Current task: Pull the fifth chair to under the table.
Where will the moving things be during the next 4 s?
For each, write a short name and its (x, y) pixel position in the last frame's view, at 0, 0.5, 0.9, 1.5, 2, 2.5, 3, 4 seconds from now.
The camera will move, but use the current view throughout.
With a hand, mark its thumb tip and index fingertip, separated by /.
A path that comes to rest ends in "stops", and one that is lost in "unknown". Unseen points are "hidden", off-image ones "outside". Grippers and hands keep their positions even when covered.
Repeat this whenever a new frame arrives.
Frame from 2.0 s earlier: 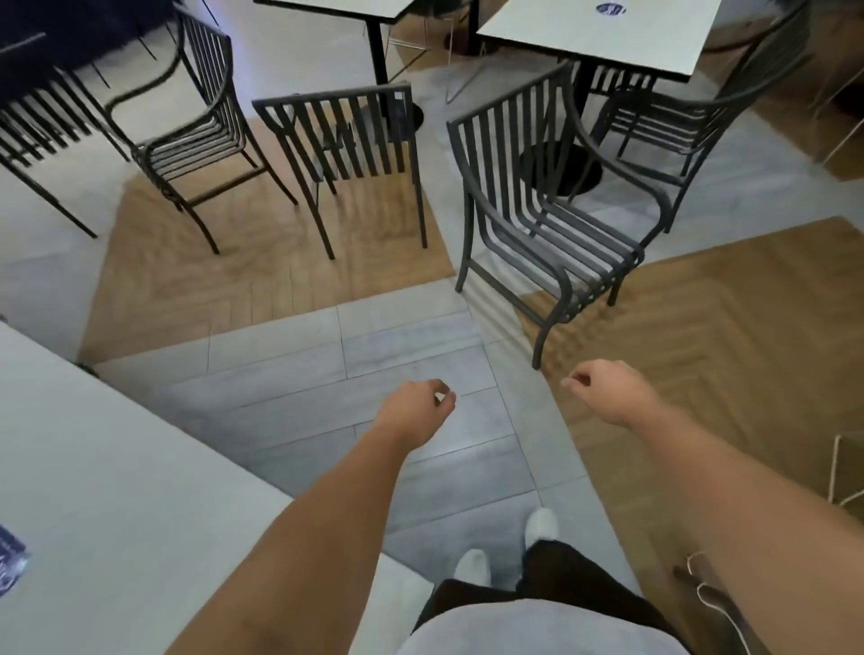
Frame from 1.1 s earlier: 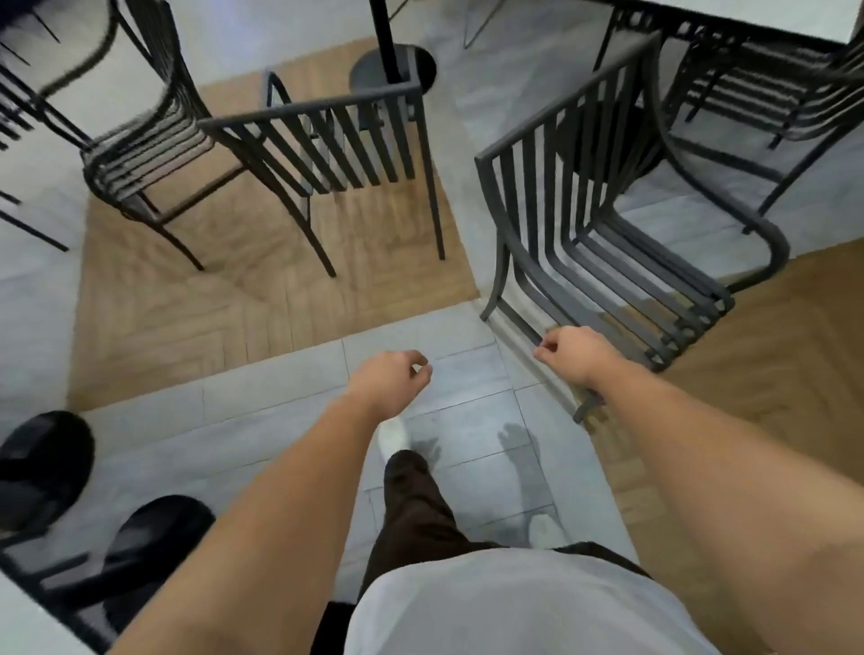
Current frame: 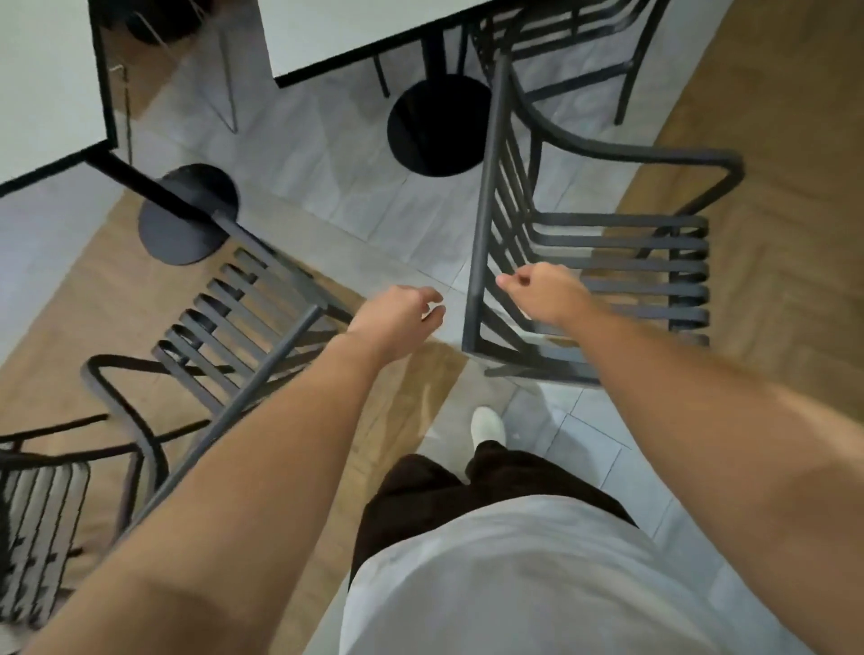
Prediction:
dark gray slatted armchair: (574, 243) (575, 266) (570, 266) (576, 277) (589, 307) (623, 376) (631, 396) (593, 476)
left hand: (440, 304)/(438, 297) (467, 205)/(488, 198) (466, 172)/(510, 164) (492, 169)/(495, 180) (516, 204)/(519, 217) (572, 264)/(576, 275) (602, 283)/(597, 301) (640, 358)/(630, 362)
right hand: (501, 275)/(513, 282) (518, 230)/(526, 261) (471, 224)/(488, 259) (475, 278)/(480, 280) (493, 318)/(494, 317) (523, 385)/(523, 381) (536, 408)/(537, 402) (511, 414)/(519, 416)

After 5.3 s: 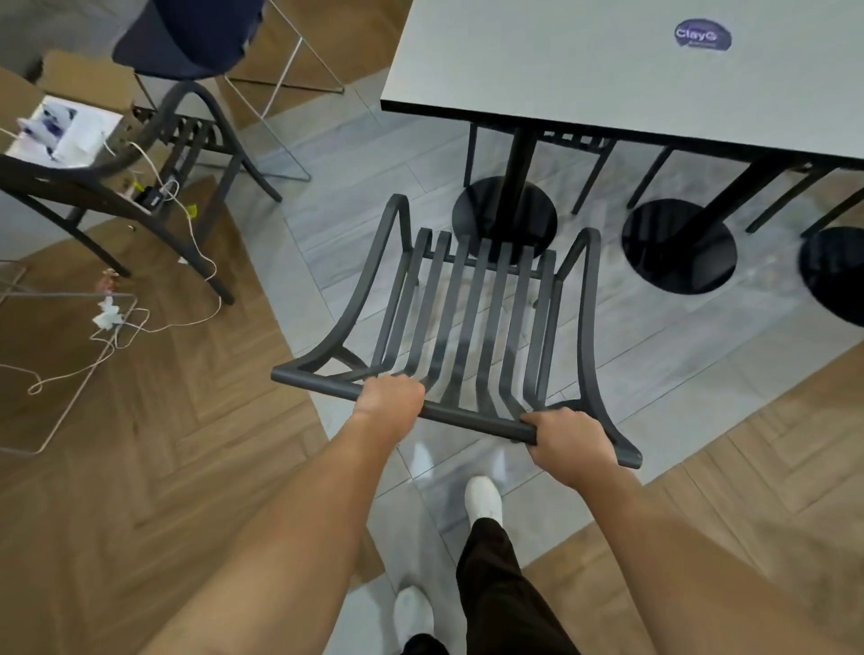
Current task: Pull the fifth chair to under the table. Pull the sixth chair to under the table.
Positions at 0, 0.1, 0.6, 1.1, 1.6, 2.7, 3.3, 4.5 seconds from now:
dark gray slatted armchair: (466, 331) (478, 287) (513, 173) (510, 168) (477, 171) outside stops
left hand: (394, 399)/(402, 396) (401, 374)/(410, 370) (428, 299)/(431, 299) (426, 271)/(438, 268) (451, 283)/(474, 255) (753, 620)/(760, 592) outside outside
right hand: (530, 432)/(520, 426) (532, 405)/(521, 400) (542, 319)/(528, 314) (541, 291)/(538, 289) (541, 295)/(558, 282) outside outside outside

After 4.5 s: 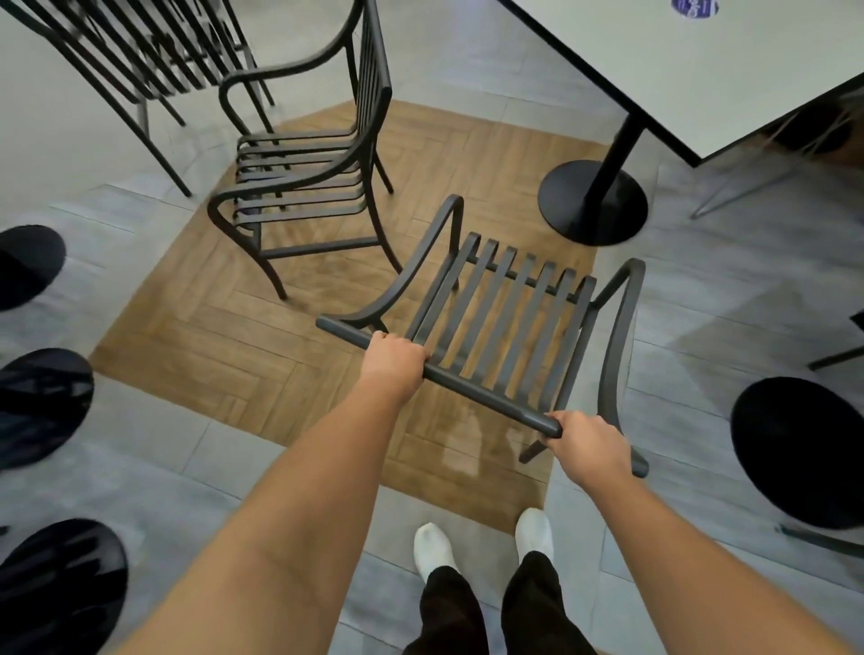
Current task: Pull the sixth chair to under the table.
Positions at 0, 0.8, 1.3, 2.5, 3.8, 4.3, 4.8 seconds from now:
dark gray slatted armchair: (497, 331) (476, 373) (451, 394) (418, 413) (354, 468) (276, 512) (197, 538)
left hand: (415, 366)/(420, 363) (448, 462)/(443, 452) (460, 509)/(467, 499) (543, 485)/(537, 475) (489, 477)/(463, 468) (367, 541)/(341, 529) (240, 573)/(216, 564)
right hand: (546, 431)/(540, 419) (600, 447)/(567, 429) (605, 424)/(569, 417) (558, 334)/(535, 351) (427, 330)/(419, 354) (309, 380)/(304, 408) (191, 411)/(184, 440)

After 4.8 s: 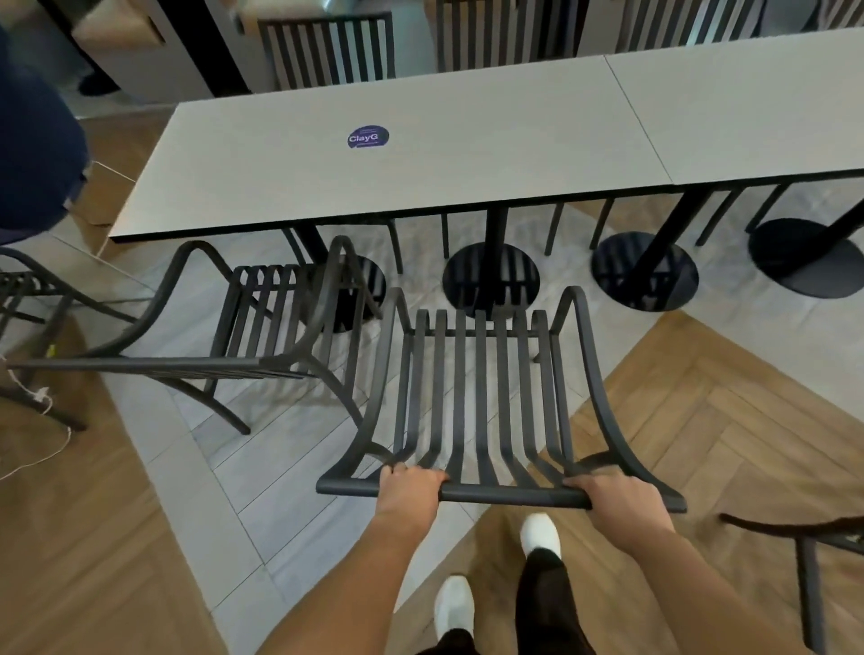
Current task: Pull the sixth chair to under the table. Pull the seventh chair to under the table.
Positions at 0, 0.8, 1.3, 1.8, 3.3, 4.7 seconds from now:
dark gray slatted armchair: (483, 398) (487, 324) (489, 316) (501, 331) stops
dark gray slatted armchair: (810, 567) (810, 567) (810, 567) (810, 567) (810, 567) outside
left hand: (428, 491)/(444, 468) (457, 370)/(467, 363) (471, 362)/(467, 355) (538, 366)/(530, 366) outside outside
right hand: (589, 492)/(561, 471) (593, 352)/(567, 346) (566, 363)/(566, 351) (618, 369)/(624, 385) outside outside

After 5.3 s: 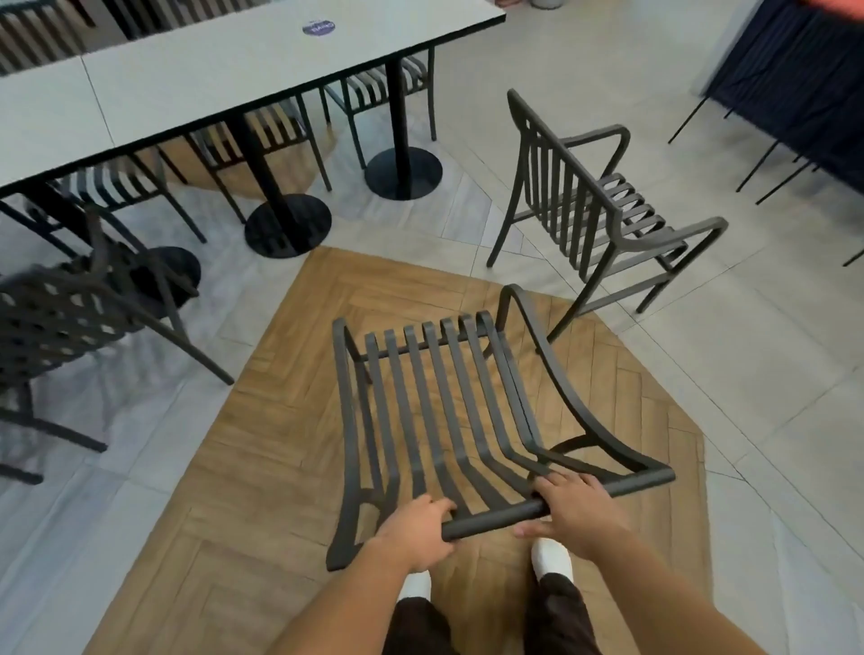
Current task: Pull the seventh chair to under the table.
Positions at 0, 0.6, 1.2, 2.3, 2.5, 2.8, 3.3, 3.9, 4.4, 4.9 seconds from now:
dark gray slatted armchair: (452, 419) (459, 420) (440, 414) (350, 342) (335, 318) (317, 292) (291, 266) (269, 241) (265, 229) (255, 222)
left hand: (454, 543)/(455, 500) (444, 537)/(458, 503) (453, 534)/(468, 493) (313, 401)/(337, 366) (284, 365)/(312, 336) (264, 320)/(288, 297) (230, 272)/(252, 256) (204, 240)/(226, 227) (199, 225)/(221, 215) (217, 188)/(214, 194)
right hand: (511, 524)/(528, 495) (552, 504)/(540, 504) (549, 467)/(539, 472) (405, 343)/(395, 348) (380, 315)/(375, 322) (348, 276)/(343, 282) (309, 240)/(303, 245) (279, 214)/(275, 218) (273, 202)/(268, 204) (269, 177)/(274, 180)

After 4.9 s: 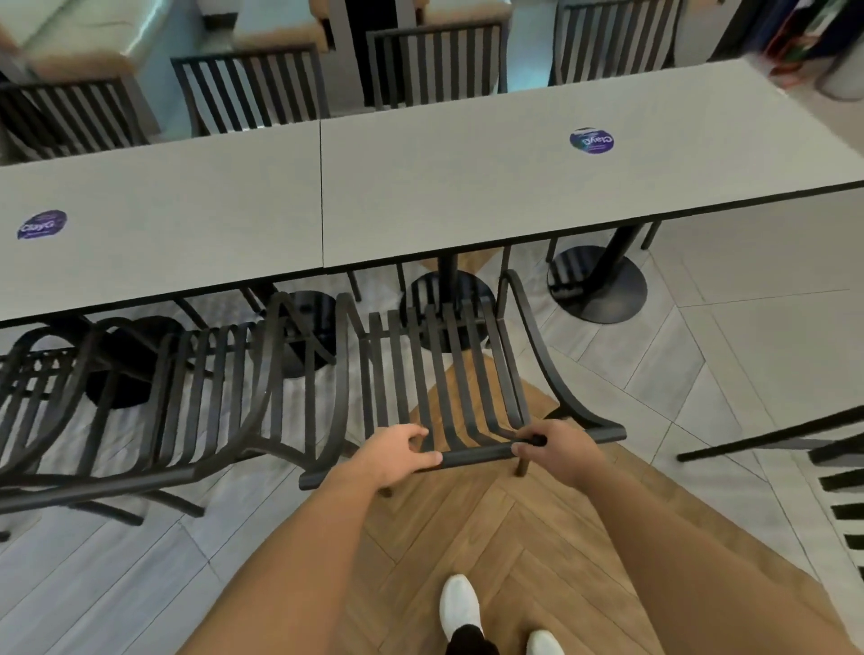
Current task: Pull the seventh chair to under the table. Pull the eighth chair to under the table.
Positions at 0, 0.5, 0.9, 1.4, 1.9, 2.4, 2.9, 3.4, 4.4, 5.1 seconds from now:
dark gray slatted armchair: (834, 473) (834, 473) (834, 473) (834, 473) outside outside outside outside outside outside
left hand: (442, 455)/(427, 429) (575, 461)/(558, 464) (802, 566)/(768, 557) outside outside outside outside outside outside outside
right hand: (513, 447)/(515, 440) (664, 492)/(664, 493) outside outside outside outside outside outside outside outside

